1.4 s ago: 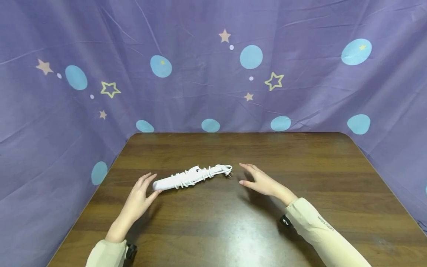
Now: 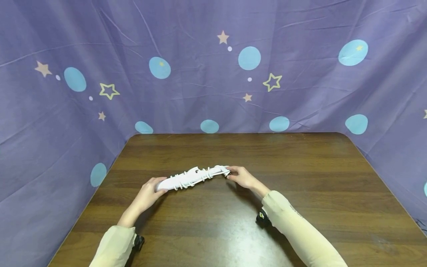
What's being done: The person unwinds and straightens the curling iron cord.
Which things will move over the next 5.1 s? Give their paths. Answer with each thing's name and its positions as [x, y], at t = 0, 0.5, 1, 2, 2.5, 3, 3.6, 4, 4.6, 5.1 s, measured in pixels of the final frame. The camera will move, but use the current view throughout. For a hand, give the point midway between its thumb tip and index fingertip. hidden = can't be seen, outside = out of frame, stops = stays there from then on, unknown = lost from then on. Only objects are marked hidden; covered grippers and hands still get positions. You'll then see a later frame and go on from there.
white curling iron with cord: [190, 178] [191, 178] [191, 174] [217, 176] [224, 180] [227, 183] [228, 187] [226, 189] stops
left hand: [162, 184] [167, 185] [167, 182] [187, 185] [194, 189] [196, 191] [198, 194] stops
right hand: [222, 173] [222, 173] [225, 166] [259, 171] [268, 181] [269, 186] [270, 190] stops

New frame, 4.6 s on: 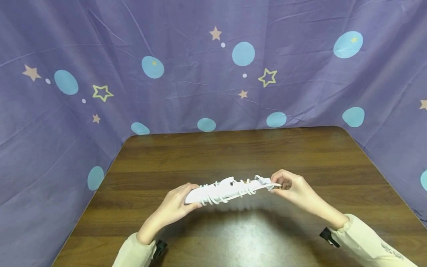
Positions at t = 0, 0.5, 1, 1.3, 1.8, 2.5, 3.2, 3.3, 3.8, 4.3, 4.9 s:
white curling iron with cord: [226, 190] [226, 189] [226, 190] [228, 191] [227, 190] [222, 180] [218, 179] [218, 179] [218, 183] [216, 180] [216, 180]
left hand: [196, 197] [196, 197] [197, 198] [197, 198] [198, 197] [192, 193] [188, 191] stops
right hand: [268, 188] [266, 186] [264, 186] [267, 187] [269, 175] [270, 174] [275, 180] [277, 176] [289, 156] [293, 163] [296, 185]

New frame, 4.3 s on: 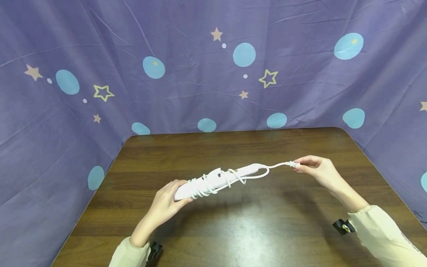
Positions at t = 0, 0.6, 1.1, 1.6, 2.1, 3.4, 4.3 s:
right hand: [293, 164] [296, 186] [295, 196] [293, 198] [285, 191] [252, 187] [258, 182]

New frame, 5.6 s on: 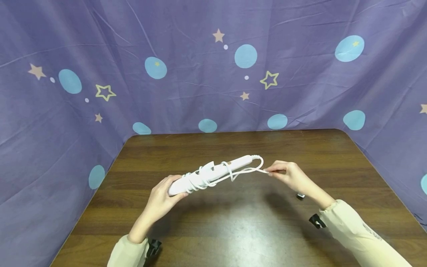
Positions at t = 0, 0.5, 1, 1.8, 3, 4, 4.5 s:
right hand: [262, 173] [267, 181] [275, 163] [281, 156] [288, 183] [288, 195] [285, 197]

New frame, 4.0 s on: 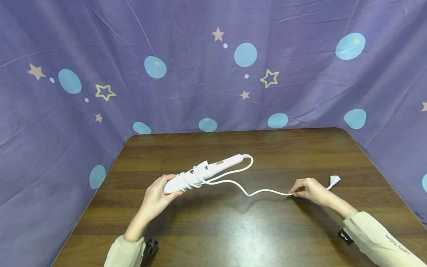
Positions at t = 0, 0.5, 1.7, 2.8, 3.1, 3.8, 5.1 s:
right hand: [288, 194] [286, 197] [245, 193] [229, 193] [234, 189] [247, 159] [253, 171]

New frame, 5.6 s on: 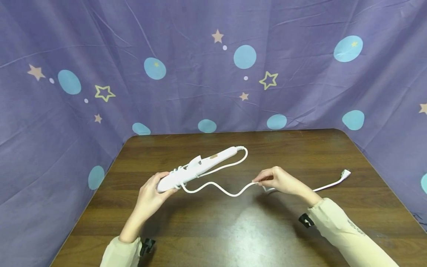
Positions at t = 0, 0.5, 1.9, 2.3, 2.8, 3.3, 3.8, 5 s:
right hand: [251, 183] [258, 173] [260, 156] [261, 168] [261, 180] [265, 187] [270, 190] [255, 189]

